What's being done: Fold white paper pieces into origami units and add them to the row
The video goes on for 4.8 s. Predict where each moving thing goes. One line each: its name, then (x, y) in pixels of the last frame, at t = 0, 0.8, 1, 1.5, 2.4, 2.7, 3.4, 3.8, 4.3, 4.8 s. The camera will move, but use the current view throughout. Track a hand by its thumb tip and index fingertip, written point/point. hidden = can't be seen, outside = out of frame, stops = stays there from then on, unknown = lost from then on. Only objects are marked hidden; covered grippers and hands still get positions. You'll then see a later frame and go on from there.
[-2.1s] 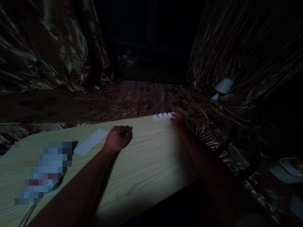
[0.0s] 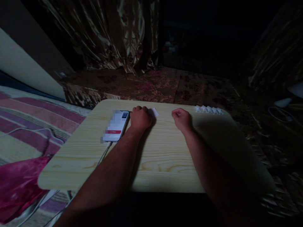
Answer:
white paper sheet: (150, 115) (148, 114) (148, 113) (148, 114) (149, 114) (155, 112) (168, 114) (168, 116) (169, 116) (170, 117)
left hand: (150, 115)/(146, 112) (146, 111)/(144, 111) (146, 111)/(144, 112) (146, 112)/(144, 112) (147, 110)/(146, 112) (154, 108)/(154, 108) (163, 105)/(163, 104) (164, 108)/(163, 102) (164, 109)/(164, 102) (164, 108)/(163, 106)
right hand: (174, 113)/(172, 113) (174, 113)/(172, 114) (174, 113)/(172, 113) (173, 113)/(172, 114) (174, 113)/(172, 114) (174, 111)/(173, 113) (172, 108)/(173, 111) (172, 110)/(172, 111) (171, 110)/(172, 111) (174, 107)/(172, 108)

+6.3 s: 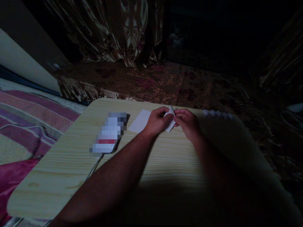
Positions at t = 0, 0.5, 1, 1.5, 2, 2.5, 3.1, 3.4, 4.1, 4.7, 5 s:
left hand: (172, 115)/(173, 114) (174, 115)/(173, 113) (173, 114)/(171, 113) (173, 113)/(170, 115) (171, 113)/(169, 115) (174, 117)/(172, 118) (177, 120)/(175, 113) (177, 118)/(175, 113) stops

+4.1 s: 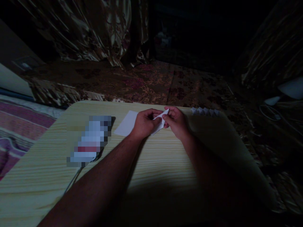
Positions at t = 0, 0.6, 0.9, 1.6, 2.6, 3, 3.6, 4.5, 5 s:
right hand: (163, 115)/(165, 109) (162, 116)/(165, 109) (162, 116)/(164, 115) (162, 116)/(164, 118) (164, 114)/(166, 117) (166, 113)/(167, 115) (172, 111)/(170, 113) (164, 115)/(166, 118) (162, 116)/(164, 120)

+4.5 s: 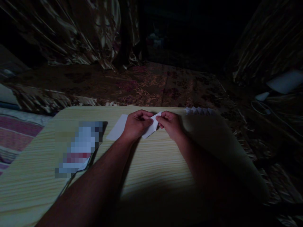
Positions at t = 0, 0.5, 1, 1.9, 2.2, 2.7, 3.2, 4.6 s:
right hand: (157, 117)/(159, 120) (155, 118)/(158, 122) (154, 120)/(156, 123) (154, 121)/(158, 125) (155, 120)/(159, 124) (155, 120)/(158, 124) (155, 120)/(156, 123) (153, 120)/(154, 124)

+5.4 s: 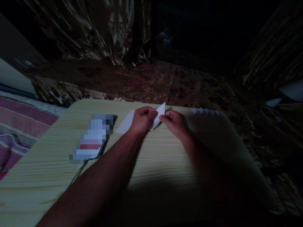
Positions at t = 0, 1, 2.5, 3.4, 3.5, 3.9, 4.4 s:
white paper sheet: (159, 117) (161, 124) (160, 122) (160, 122) (160, 121) (159, 125) (163, 123)
left hand: (158, 112)/(157, 114) (162, 117)/(160, 119) (160, 116)/(160, 113) (160, 113)/(159, 112) (160, 113)/(158, 112) (163, 116)/(163, 110) (162, 115)/(160, 111)
right hand: (161, 116)/(167, 121) (167, 113)/(169, 117) (164, 116)/(165, 115) (168, 112)/(167, 115) (166, 114)/(166, 117) (163, 117)/(164, 119) (163, 117)/(163, 113)

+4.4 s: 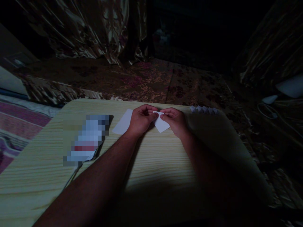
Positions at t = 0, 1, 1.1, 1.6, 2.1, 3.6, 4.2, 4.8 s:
left hand: (159, 114)/(157, 110) (159, 115)/(158, 113) (159, 115)/(157, 113) (159, 115)/(157, 113) (160, 115)/(158, 114) (160, 115)/(155, 117) stops

